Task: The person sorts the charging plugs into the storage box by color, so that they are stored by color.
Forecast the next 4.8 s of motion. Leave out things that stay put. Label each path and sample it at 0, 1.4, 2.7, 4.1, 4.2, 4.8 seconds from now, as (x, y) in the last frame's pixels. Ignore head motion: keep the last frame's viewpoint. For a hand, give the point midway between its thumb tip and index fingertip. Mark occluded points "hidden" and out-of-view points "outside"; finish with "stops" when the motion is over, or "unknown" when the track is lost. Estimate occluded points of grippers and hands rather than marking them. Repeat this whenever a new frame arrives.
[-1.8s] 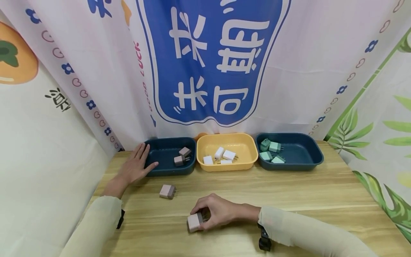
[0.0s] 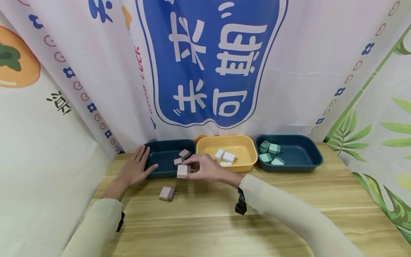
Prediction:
pink charging plug: (184, 171) (180, 161) (177, 168) stops
right hand: (178, 171) (175, 160) (170, 169) (162, 192) stops

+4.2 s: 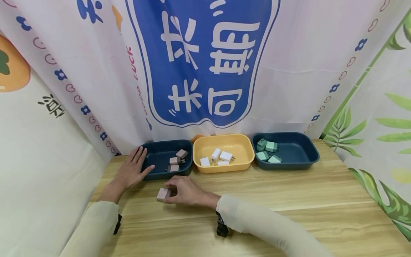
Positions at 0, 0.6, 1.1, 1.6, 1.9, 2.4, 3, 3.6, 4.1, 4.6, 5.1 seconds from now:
pink charging plug: (164, 194) (164, 195) (164, 195) (165, 198) (166, 197) (168, 192) (174, 183) (181, 173) (182, 166) (182, 162) (181, 162)
right hand: (159, 193) (158, 194) (158, 195) (159, 197) (160, 196) (163, 192) (169, 182) (175, 173) (177, 165) (176, 162) (176, 160)

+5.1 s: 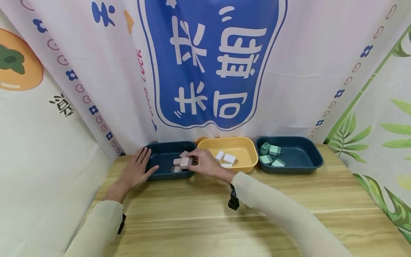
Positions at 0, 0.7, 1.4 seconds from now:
right hand: (181, 161) (185, 158) (199, 160)

